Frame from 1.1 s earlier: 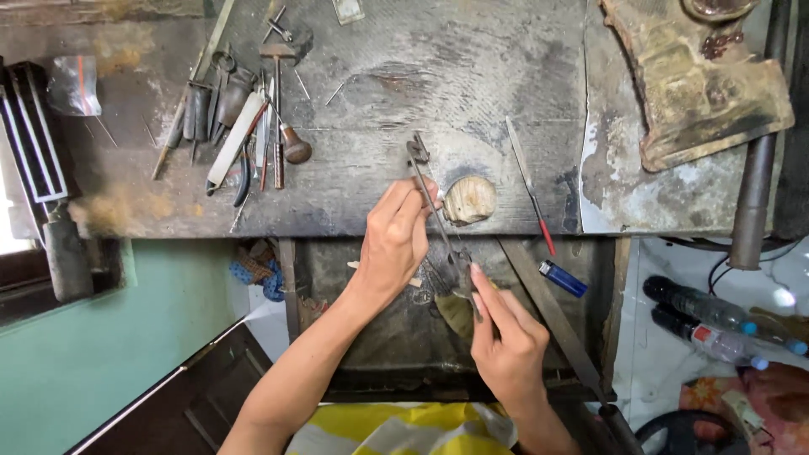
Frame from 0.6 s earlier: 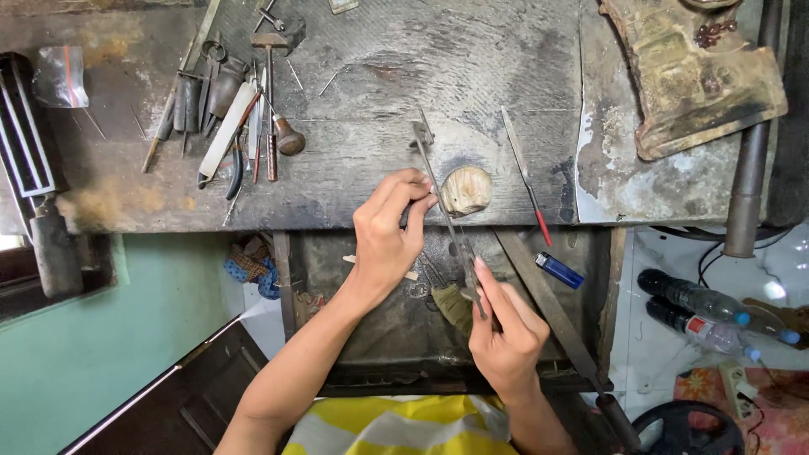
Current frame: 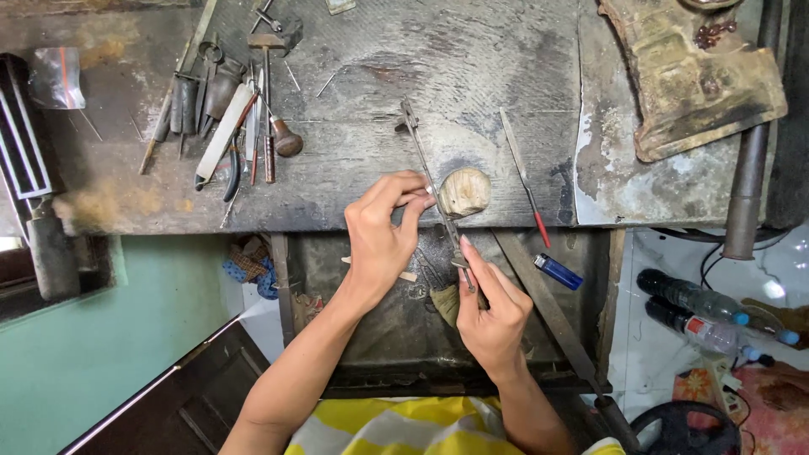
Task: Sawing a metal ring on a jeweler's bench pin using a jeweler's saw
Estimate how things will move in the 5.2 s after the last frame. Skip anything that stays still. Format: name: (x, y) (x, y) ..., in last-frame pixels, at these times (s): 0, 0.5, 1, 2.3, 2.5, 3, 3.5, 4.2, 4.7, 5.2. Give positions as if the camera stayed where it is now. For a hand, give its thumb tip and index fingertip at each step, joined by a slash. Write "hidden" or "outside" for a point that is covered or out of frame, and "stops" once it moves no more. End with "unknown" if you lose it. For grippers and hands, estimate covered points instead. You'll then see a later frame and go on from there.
jeweler's saw: (439, 206) (439, 209) (450, 230) (437, 201) (451, 228) (439, 205) (451, 228) (438, 201) (435, 198) (451, 228)
right hand: (469, 270)/(462, 244) (463, 273)/(461, 247) (475, 300)/(471, 271) (459, 265)/(457, 239) (472, 297)/(471, 270) (460, 267)/(459, 240) (479, 303)/(474, 272) (458, 259)/(453, 235) (458, 263)/(457, 238) (475, 298)/(472, 273)

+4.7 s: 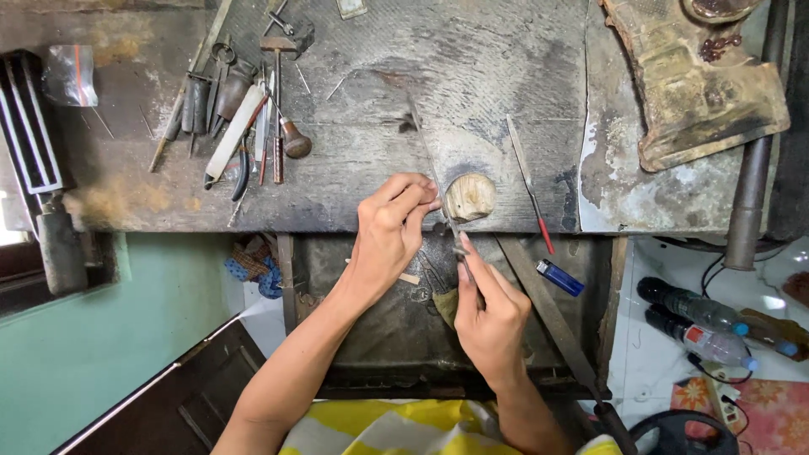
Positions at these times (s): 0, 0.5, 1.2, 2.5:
jeweler's saw: (442, 203) (457, 234) (455, 228) (446, 208)
right hand: (463, 268)/(462, 243) (479, 302)/(477, 278) (474, 296)/(472, 268) (468, 270)/(466, 243)

